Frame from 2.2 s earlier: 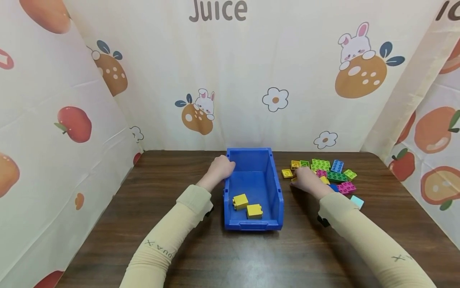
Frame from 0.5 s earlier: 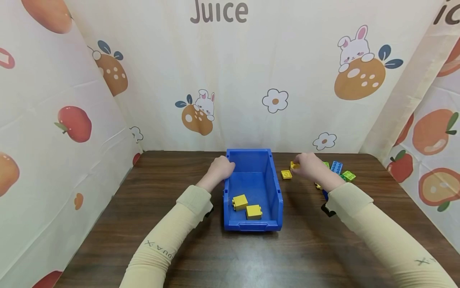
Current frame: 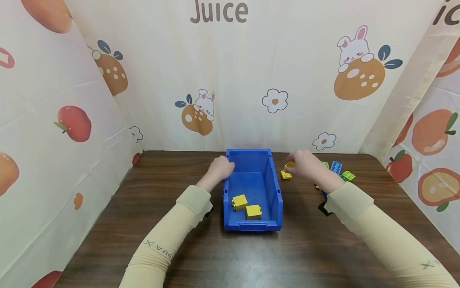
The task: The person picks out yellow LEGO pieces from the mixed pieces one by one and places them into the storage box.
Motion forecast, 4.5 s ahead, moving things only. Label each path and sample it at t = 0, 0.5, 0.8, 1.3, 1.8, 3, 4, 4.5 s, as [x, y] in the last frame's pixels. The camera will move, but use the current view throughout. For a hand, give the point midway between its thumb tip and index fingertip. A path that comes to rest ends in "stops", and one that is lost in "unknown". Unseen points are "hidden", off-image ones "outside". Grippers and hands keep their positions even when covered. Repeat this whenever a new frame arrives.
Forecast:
flat yellow square LEGO piece: [290, 165] [281, 167] [275, 171] [267, 178] [259, 188] hidden hidden hidden
right hand: [287, 168] [276, 170] [270, 173] [261, 182] [253, 194] [247, 213] [251, 212] [257, 203]

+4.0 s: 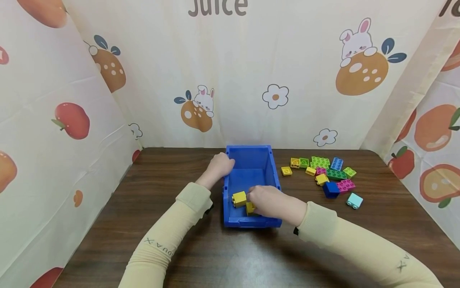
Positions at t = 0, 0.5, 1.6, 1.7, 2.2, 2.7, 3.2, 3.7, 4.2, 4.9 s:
right hand: [251, 209] [257, 200] [254, 201] [255, 199] [258, 189] [270, 163] [282, 159] [285, 162] [283, 168] [283, 172]

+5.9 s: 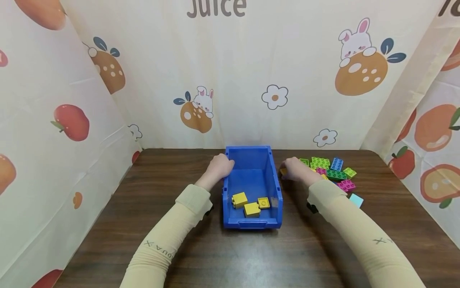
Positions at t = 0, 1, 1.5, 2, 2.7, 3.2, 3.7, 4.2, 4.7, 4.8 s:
flat yellow square LEGO piece: [284, 171] [283, 158] [278, 151] [267, 154] [251, 173] [249, 184] [249, 190] [251, 194] stops
right hand: [282, 174] [283, 158] [276, 154] [264, 158] [249, 181] [247, 190] [248, 196] stops

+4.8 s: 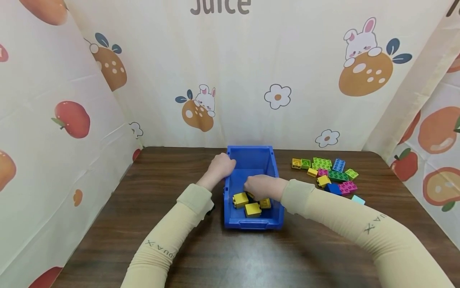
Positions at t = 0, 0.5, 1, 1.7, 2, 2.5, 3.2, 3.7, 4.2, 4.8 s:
right hand: [250, 198] [249, 198] [249, 195] [254, 180] [260, 169] [270, 158] [291, 152] [298, 154] [296, 156] [294, 160]

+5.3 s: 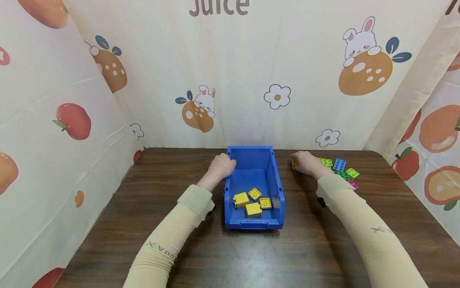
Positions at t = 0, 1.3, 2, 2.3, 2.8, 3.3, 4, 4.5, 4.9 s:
yellow square LEGO brick: [295, 162] [295, 160] [300, 151] [300, 147] [297, 142] [283, 141] [261, 153] [251, 162] [248, 169]
right hand: [293, 162] [294, 161] [298, 154] [297, 149] [293, 143] [278, 143] [254, 156] [246, 165] [242, 173]

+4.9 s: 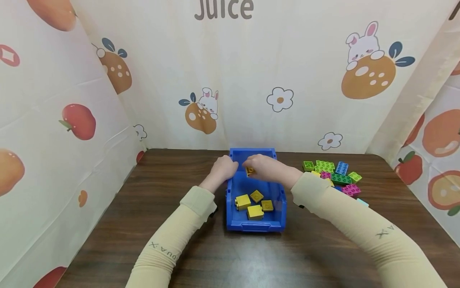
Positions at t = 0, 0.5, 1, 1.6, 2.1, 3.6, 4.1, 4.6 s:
yellow square LEGO brick: [250, 170] [248, 176] [248, 182] [248, 186] stops
right hand: [244, 175] [244, 180] [244, 184] [244, 190] [244, 190] [265, 163] [285, 150] [307, 152]

